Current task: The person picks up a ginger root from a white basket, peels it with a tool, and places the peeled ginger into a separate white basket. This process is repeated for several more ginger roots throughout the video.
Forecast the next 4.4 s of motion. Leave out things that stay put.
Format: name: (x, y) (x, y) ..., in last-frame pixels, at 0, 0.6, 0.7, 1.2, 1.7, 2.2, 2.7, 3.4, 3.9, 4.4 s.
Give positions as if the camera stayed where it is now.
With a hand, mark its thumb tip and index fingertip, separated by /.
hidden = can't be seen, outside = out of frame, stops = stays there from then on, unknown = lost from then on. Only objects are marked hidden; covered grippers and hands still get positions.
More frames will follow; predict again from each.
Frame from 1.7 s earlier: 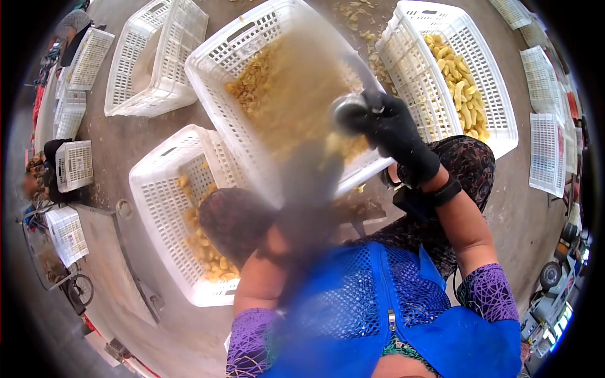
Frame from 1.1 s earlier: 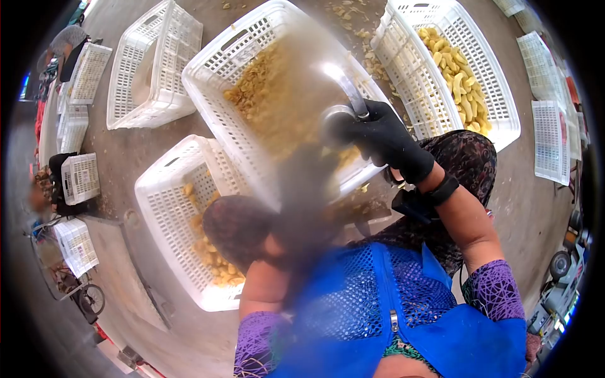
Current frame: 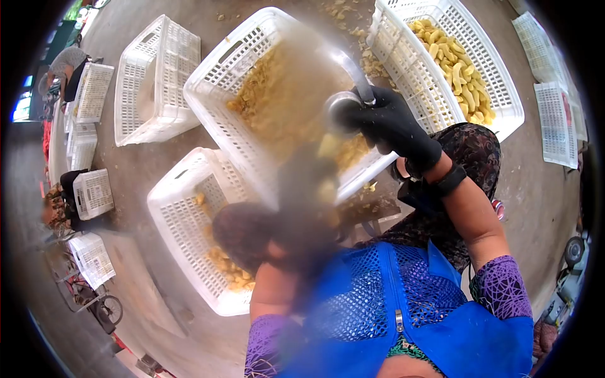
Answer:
pale yellow ginger root: (328, 163) (523, 139) (482, 140) (356, 135) (399, 138) (363, 133) (327, 130) (292, 123) (295, 136) (309, 131)
curved knife with round metal peeler: (357, 95) (395, 88) (401, 87) (433, 83) (449, 82) (428, 57) (374, 73) (350, 77) (330, 92) (328, 96)
left hand: (330, 164)/(328, 148) (533, 99)/(527, 67) (494, 78)/(475, 50) (355, 119)/(336, 100) (397, 167)/(386, 147) (362, 159)/(355, 134) (322, 151)/(313, 129) (295, 151)/(296, 130) (301, 128)/(314, 104) (330, 152)/(325, 139)
right hand: (345, 107)/(348, 103) (409, 83)/(387, 71) (417, 77)/(396, 62) (437, 103)/(400, 81) (427, 79)/(414, 60) (400, 73)/(395, 67) (354, 82)/(351, 74) (334, 88)/(339, 90) (315, 108)/(319, 114) (323, 102)/(337, 117)

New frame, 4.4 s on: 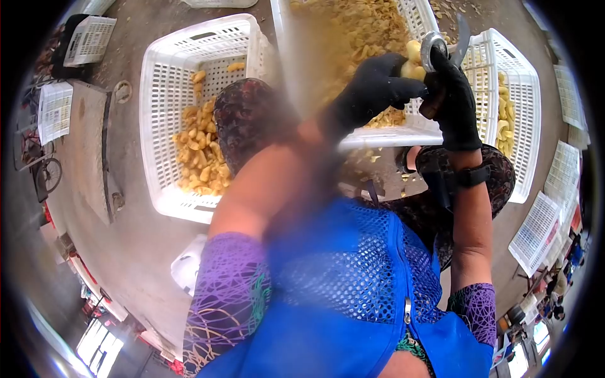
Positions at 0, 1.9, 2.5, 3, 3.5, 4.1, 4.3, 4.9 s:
pale yellow ginger root: (413, 62) (403, 59) (420, 75) (417, 80) (422, 93) (430, 81) (416, 84) (396, 90)
curved knife with round metal peeler: (447, 53) hidden (471, 62) (468, 64) (483, 61) (481, 63) (468, 61) (474, 65)
left hand: (424, 91)/(417, 80) (403, 83)/(408, 77) (415, 88)/(417, 61) (415, 95)/(411, 78) (418, 103)/(418, 92) (429, 106)/(430, 98) (419, 98)/(424, 96) (400, 98)/(398, 84)
right hand: (438, 53)/(440, 73) (470, 72)/(457, 82) (458, 64)/(453, 64) (456, 65)/(452, 64) (468, 54)/(464, 63) (470, 61)/(462, 62) (458, 57)/(448, 63) (460, 60)/(456, 59)

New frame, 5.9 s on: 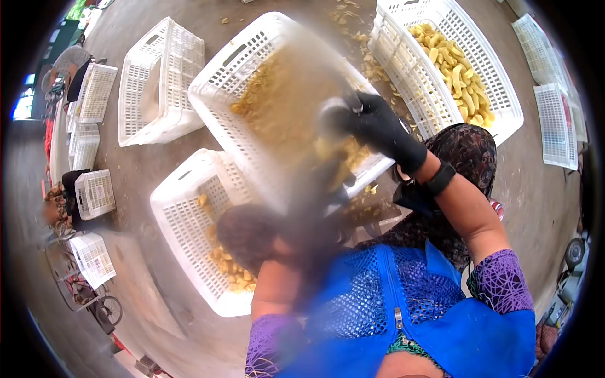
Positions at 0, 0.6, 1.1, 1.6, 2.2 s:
pale yellow ginger root: (326, 153) (323, 155) (332, 169) (310, 159) (298, 161)
curved knife with round metal peeler: (347, 104) (343, 111) (342, 112) (342, 135) (346, 111)
left hand: (343, 173)/(342, 154) (329, 160)/(332, 149) (320, 156)/(332, 143) (301, 160)/(319, 145) (313, 163)/(320, 140)
right hand: (336, 108)/(336, 106) (336, 121)/(339, 117) (331, 118)/(331, 113) (342, 129)/(349, 123) (343, 115)/(349, 110)

